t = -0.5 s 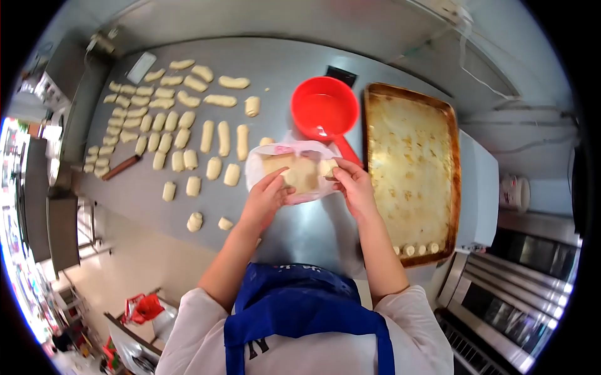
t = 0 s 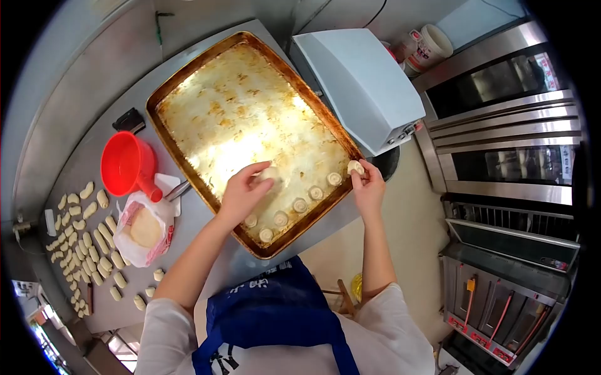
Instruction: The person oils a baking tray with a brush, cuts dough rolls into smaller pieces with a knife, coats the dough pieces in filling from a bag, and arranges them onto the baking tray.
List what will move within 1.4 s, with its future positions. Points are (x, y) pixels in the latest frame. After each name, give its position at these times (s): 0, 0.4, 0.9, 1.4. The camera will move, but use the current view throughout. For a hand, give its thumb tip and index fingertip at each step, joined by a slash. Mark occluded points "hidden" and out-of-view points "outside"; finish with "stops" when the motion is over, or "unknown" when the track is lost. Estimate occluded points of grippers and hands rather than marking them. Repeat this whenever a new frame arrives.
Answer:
small round dough piece: (355, 168) (357, 154) (349, 156) (276, 226)
small round dough piece: (269, 174) (348, 137) (339, 130) (263, 207)
left hand: (269, 182)/(268, 166) (337, 151)/(341, 140) (334, 157)/(340, 138) (191, 286)/(174, 278)
right hand: (354, 171)/(360, 162) (347, 166)/(353, 152) (343, 167)/(349, 156) (191, 254)/(182, 245)

